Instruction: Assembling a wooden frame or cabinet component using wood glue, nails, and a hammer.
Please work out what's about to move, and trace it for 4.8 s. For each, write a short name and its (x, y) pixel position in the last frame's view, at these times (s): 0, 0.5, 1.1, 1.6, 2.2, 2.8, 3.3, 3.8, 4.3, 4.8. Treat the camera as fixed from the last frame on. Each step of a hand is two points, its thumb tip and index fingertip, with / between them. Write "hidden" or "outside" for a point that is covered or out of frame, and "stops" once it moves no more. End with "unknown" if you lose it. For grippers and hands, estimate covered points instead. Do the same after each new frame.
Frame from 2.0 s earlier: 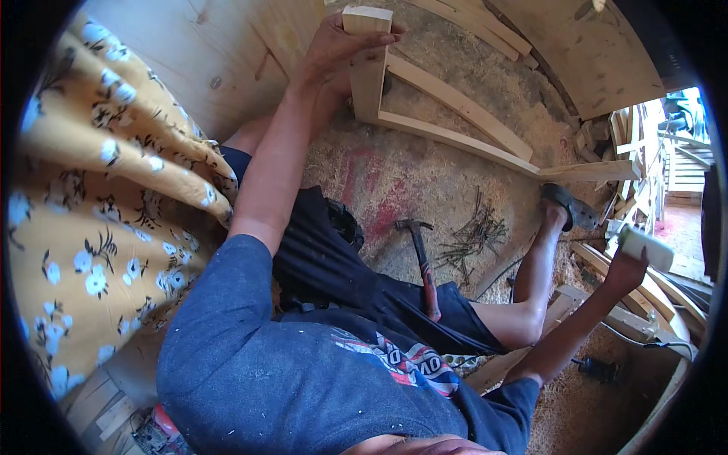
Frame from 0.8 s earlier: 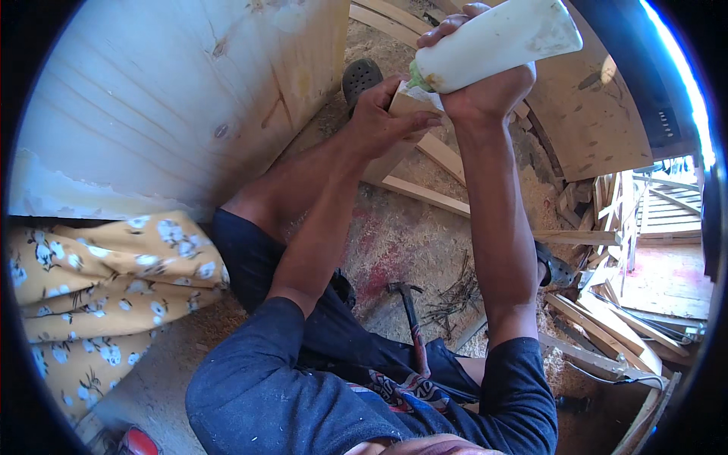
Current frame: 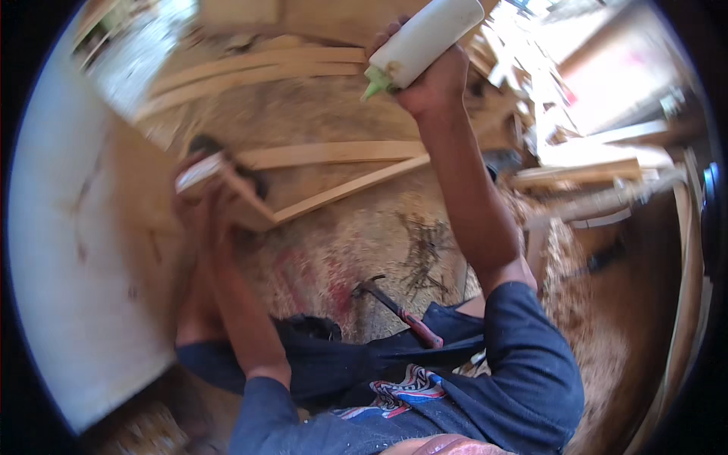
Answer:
white glue bottle: (423, 41) (573, 83) (575, 107) (497, 243) (513, 230) stops
U-shaped wooden frame: (347, 190) (385, 178) (383, 181) (374, 179) (362, 173) (353, 203) (373, 185) (353, 198) (330, 210) (320, 207)
curved wooden plank: (330, 152) (330, 152) (330, 152) (330, 152) (335, 148) (419, 183) (445, 85) (526, 66) (306, 80) (293, 86)
left hand: (221, 183)/(201, 157) (214, 178)/(199, 157) (205, 183)/(198, 162) (192, 185)/(180, 160) (232, 182)/(215, 160) (235, 165)/(223, 152) (222, 176)/(212, 155) (229, 184)/(216, 163) (237, 149)/(228, 131) (231, 147)/(221, 130)
right hand: (441, 24)/(412, 19) (584, 83)/(567, 67) (598, 117)/(583, 102) (483, 220)/(490, 216) (399, 156)/(398, 137) (467, 216)/(460, 182) (480, 93)/(480, 88) (577, 25)/(574, 8) (316, 96)/(266, 53) (281, 115)/(232, 84)

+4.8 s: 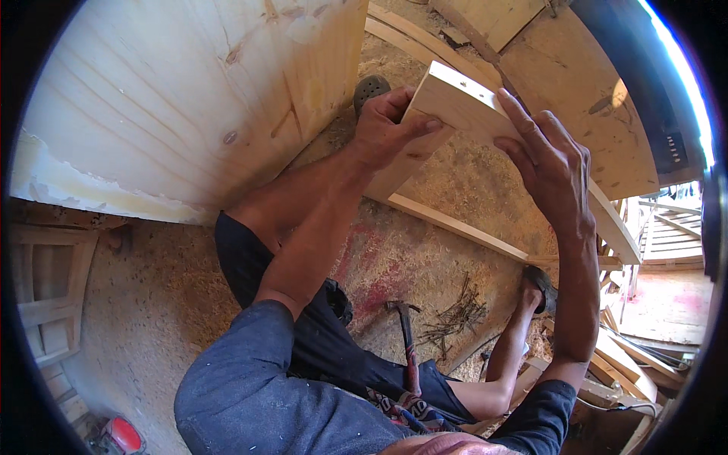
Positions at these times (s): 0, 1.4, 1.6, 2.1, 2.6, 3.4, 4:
U-shaped wooden frame: (461, 227) (467, 229) (476, 228) (471, 234) (477, 227) (464, 229) (466, 227)
curved wooden plank: (512, 127) (535, 155) (389, 98) (343, 56) (388, 67) (379, 65) (372, 56)
left hand: (438, 121)/(436, 101) (432, 120)/(430, 104) (424, 108)/(423, 99) (388, 68)/(393, 67) (406, 86)/(408, 76) (408, 83)/(409, 63) (402, 80)/(405, 58)
right hand: (503, 145)/(503, 93) (536, 199)/(556, 171) (525, 256)/(534, 244) (459, 291)/(462, 292) (494, 275)/(490, 271) (485, 309)/(494, 296) (462, 316)/(462, 317)

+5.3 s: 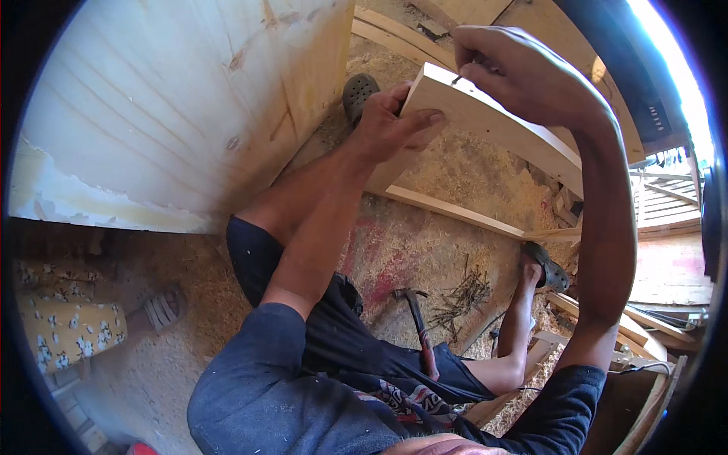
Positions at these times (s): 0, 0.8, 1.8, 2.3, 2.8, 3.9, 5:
U-shaped wooden frame: (455, 212) (431, 210) (456, 218) (458, 221) (464, 225) (455, 230) (499, 231)
curved wooden plank: (523, 136) (520, 122) (526, 138) (545, 152) (522, 136) (549, 139) (530, 125)
red-handled claw hammer: (421, 332) (421, 332) (652, 145) (528, 155) (621, 169) (530, 302) (573, 148)
left hand: (436, 117)/(436, 95) (455, 109)/(450, 97) (444, 119)/(445, 103) (430, 119)/(434, 104) (430, 122)/(432, 106) (435, 98)/(434, 86) (421, 90)/(423, 86)
right hand: (471, 63)/(481, 58) (468, 265)/(477, 239) (620, 181)/(619, 168) (616, 190)/(620, 163) (618, 169)/(621, 142) (529, 316)/(544, 290) (576, 157)/(576, 135)

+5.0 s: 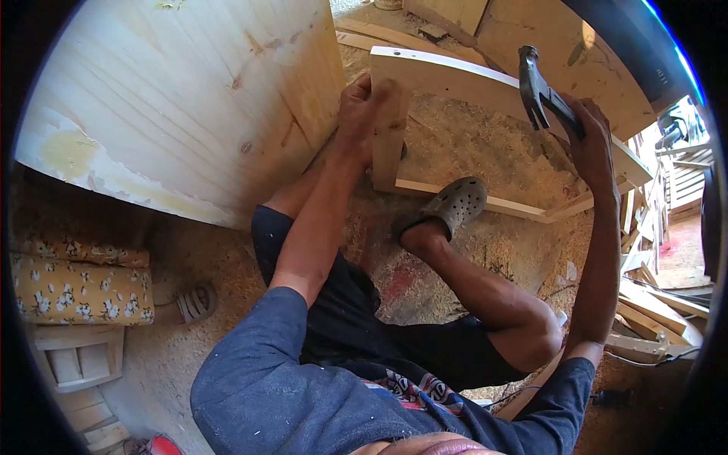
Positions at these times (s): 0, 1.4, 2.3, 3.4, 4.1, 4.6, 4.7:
U-shaped wooden frame: (495, 205) (475, 198) (472, 188) (459, 192) (468, 199) (462, 201) (459, 197)
curved wooden plank: (506, 93) (383, 59) (511, 110) (535, 118) (519, 110) (531, 110) (506, 103)
red-handled claw hammer: (560, 109) (413, 311) (413, 311) (413, 311) (458, 260) (487, 104) (584, 80)
steel nail: hidden hidden (530, 224) (421, 58) (404, 67) stops
left hand: (393, 81)/(398, 78) (367, 81)/(371, 69) (394, 99)/(401, 92) (409, 103)/(413, 93) (414, 104)/(415, 94) (411, 105)/(413, 97) (407, 101)/(408, 93)
right hand: (568, 119)/(563, 96) (433, 305)/(436, 303) (537, 212)/(541, 190) (444, 68)/(443, 35) (446, 272)/(451, 257) (501, 132)/(496, 96) (583, 99)/(582, 61)

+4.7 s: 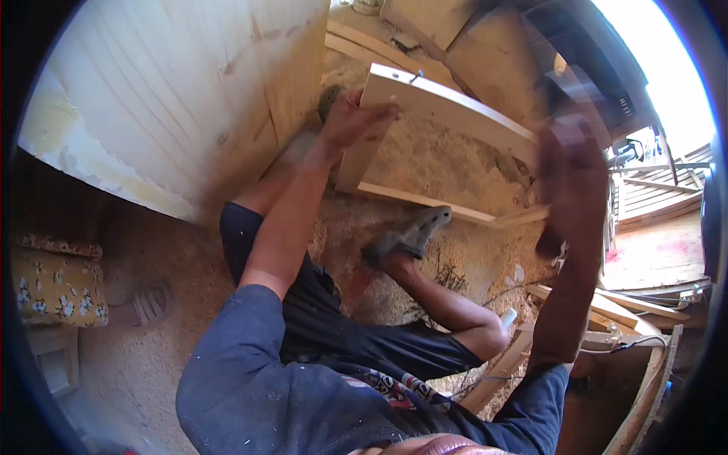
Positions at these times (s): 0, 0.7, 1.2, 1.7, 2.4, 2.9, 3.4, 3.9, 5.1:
U-shaped wooden frame: (430, 202) (424, 201) (416, 196) (425, 201) (429, 210) (443, 205) (455, 188) (467, 204) (418, 168)
curved wooden plank: (483, 123) (481, 125) (476, 125) (491, 127) (501, 136) (506, 112) (484, 104) (501, 93) (457, 103)
red-handled claw hammer: (563, 119) (510, 129) (517, 101) (587, 148) (368, 309) (382, 328) stops
left hand: (393, 109)/(394, 101) (392, 114)/(397, 103) (389, 110)/(393, 105) (398, 116)/(399, 106) (362, 85)/(370, 89) (377, 18)/(378, 46) outside/(375, 1) (549, 194)/(551, 177) (433, 212)/(430, 202)
right hand: (558, 132)/(562, 101) (513, 149)/(518, 153) (520, 112)/(522, 112) (567, 170)/(579, 136) (361, 314)/(370, 295) (549, 261)/(565, 249) (549, 214)/(550, 206) (545, 206)/(545, 199) (522, 243)/(521, 243)

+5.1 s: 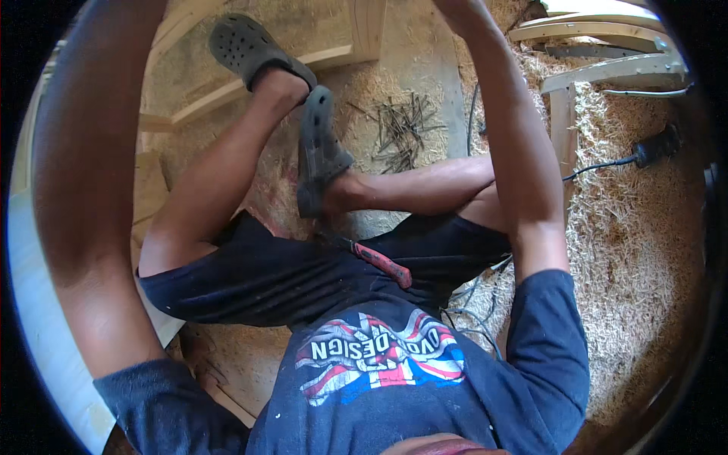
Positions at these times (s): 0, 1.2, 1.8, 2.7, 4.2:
U-shaped wooden frame: (227, 94) (222, 102) (255, 82) (285, 55) (217, 58)
curved wooden plank: (182, 20) hidden (130, 38) (141, 15) (86, 34)
red-handled claw hammer: (362, 253) (362, 253) (362, 253) (362, 253) (493, 4)
left hand: (302, 87)/(291, 82) (291, 84)/(284, 83) outside outside outside
right hand: (416, 5)/(419, 4) (422, 118)/(419, 114) (480, 46)/(472, 14) unknown

